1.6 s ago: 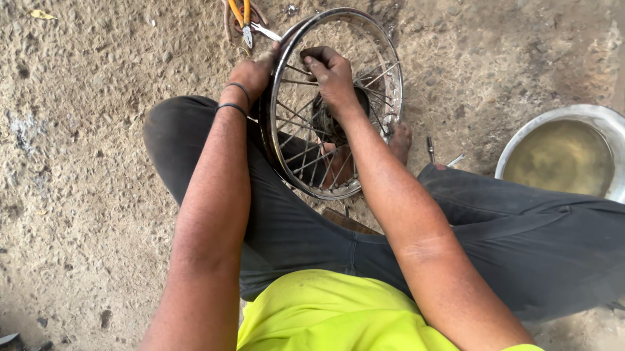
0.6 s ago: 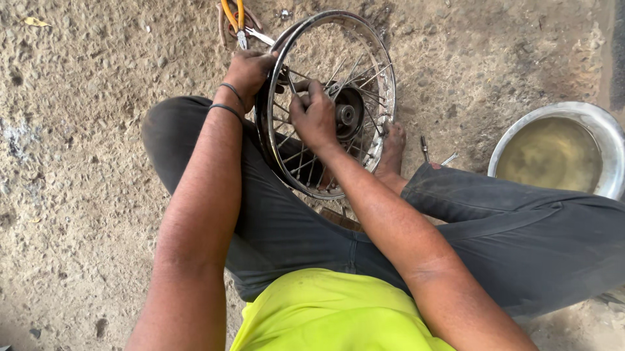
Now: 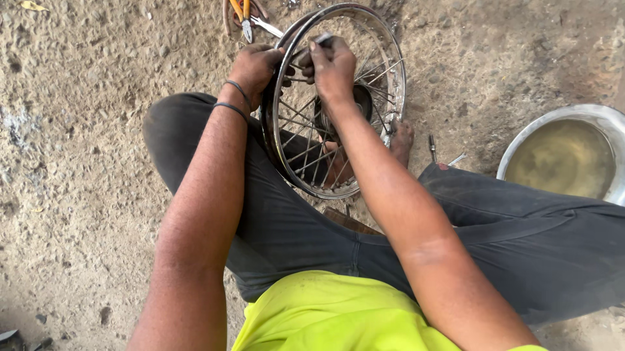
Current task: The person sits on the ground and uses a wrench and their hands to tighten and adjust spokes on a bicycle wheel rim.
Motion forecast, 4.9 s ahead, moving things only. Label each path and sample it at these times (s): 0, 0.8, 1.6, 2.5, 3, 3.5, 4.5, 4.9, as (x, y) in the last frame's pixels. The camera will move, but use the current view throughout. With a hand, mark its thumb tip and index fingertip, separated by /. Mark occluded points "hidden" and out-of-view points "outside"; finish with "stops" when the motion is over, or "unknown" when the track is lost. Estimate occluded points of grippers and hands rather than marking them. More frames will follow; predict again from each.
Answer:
small steel spoke wrench: (311, 46) (296, 60) hidden hidden hidden hidden hidden hidden
left hand: (282, 51)/(287, 54) (281, 48)/(284, 62) (264, 30)/(260, 46) (252, 33)/(256, 45) (257, 37)/(261, 47) (271, 63)/(270, 47) (283, 60)/(286, 51) (283, 56)/(284, 50)
right hand: (310, 41)/(308, 41) (301, 53)/(297, 51) (281, 57)/(275, 55) (282, 57)/(277, 54) (279, 59)/(281, 54) (287, 60)/(279, 55) (285, 65)/(282, 54) (284, 64)/(287, 56)

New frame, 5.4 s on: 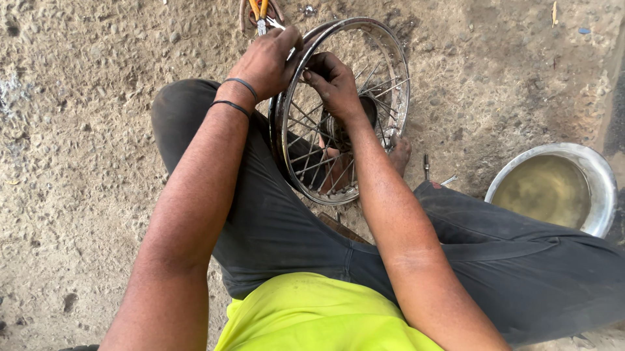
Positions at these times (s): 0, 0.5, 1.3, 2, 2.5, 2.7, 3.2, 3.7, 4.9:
spoked metal wheel rim with hub: (340, 111) (341, 111) (340, 114) (340, 114) (339, 113) (340, 113) (341, 109) (340, 110) (367, 127)
small steel spoke wrench: hidden hidden hidden (326, 81) (314, 85) (318, 79) (324, 61) (307, 64) hidden
left hand: (296, 57)/(295, 52) (300, 57)/(302, 52) (297, 54)/(310, 61) (296, 55)/(306, 54) (295, 37)/(295, 53) (303, 37)/(300, 54) (305, 41)/(300, 61) (303, 41)/(299, 61) (333, 48)/(330, 63)
right hand: (300, 69)/(301, 61) (333, 45)/(334, 39) unknown

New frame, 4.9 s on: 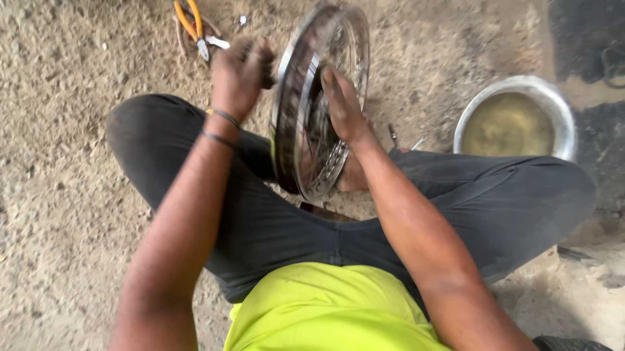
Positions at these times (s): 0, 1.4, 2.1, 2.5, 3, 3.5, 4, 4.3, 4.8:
spoked metal wheel rim with hub: (320, 103) (355, 111) (387, 98) (390, 99) (394, 102) stops
left hand: (264, 36)/(268, 52) (345, 102)/(354, 89) (409, 58)/(411, 59) (422, 61)/(428, 56) (434, 60)/(437, 53) (431, 61)/(434, 55) (436, 62)/(436, 60) (434, 59)/(438, 55) (436, 57)/(438, 52)
right hand: (330, 73)/(315, 68) (363, 155)/(365, 168) (429, 91)/(414, 109) (438, 94)/(425, 106) (449, 94)/(445, 113) stops

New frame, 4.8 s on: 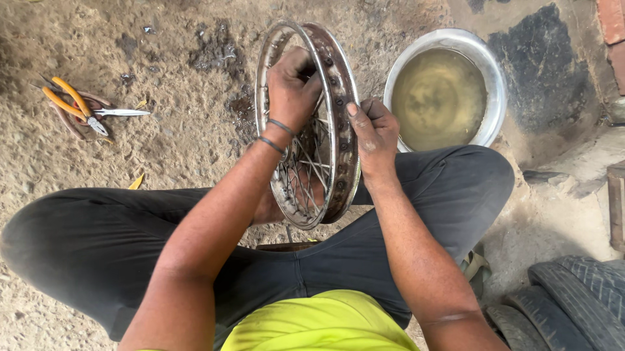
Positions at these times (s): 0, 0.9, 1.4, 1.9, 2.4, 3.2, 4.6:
left hand: (329, 68)/(328, 62) (333, 69)/(332, 60) (334, 74)/(330, 60) (339, 74)/(332, 64) (340, 74)/(337, 63) (334, 75)/(328, 70) (338, 79)/(336, 66)
right hand: (353, 107)/(359, 126) (352, 107)/(358, 114) (340, 69)/(348, 54) (343, 71)/(344, 59) (342, 69)/(347, 59) (347, 72)/(347, 61) (351, 71)/(347, 61)

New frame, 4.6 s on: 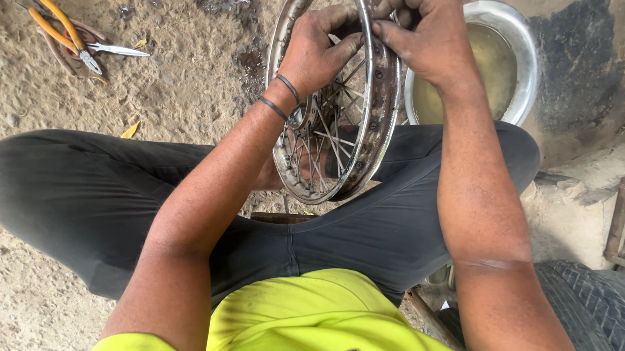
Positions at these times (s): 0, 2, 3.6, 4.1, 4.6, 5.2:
left hand: (363, 36)/(363, 20) (335, 6)/(332, 7) unknown
right hand: (379, 29)/(377, 15) (382, 31)/(387, 22) (405, 25)/(406, 17) (417, 24)/(413, 15) (407, 28)/(406, 16) (397, 36)/(393, 21)

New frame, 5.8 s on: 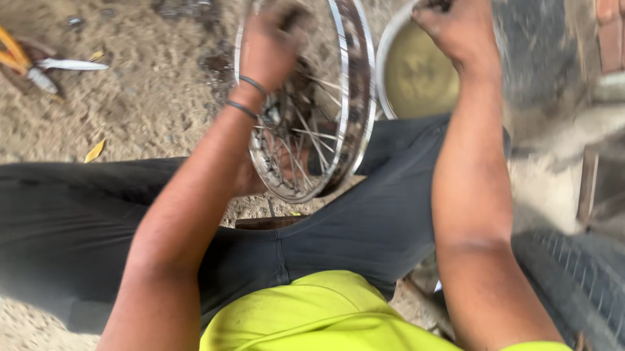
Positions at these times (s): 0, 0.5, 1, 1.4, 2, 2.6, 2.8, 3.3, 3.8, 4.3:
spoked metal wheel rim with hub: (305, 93) (299, 101) (244, 98) (211, 77) (196, 82) (189, 90) (189, 90) (194, 98) (198, 100) (209, 105)
small steel spoke wrench: hidden hidden hidden hidden hidden hidden hidden (290, 87) (278, 42) (243, 70)
left hand: (312, 15)/(304, 4) (340, 53)/(334, 60) (223, 96)/(222, 86) (144, 18)/(167, 22) (121, 40)/(145, 47) (102, 26)/(136, 44) (103, 24)/(137, 37) (111, 21)/(137, 41) (138, 47)/(161, 69) (175, 51)/(188, 88)

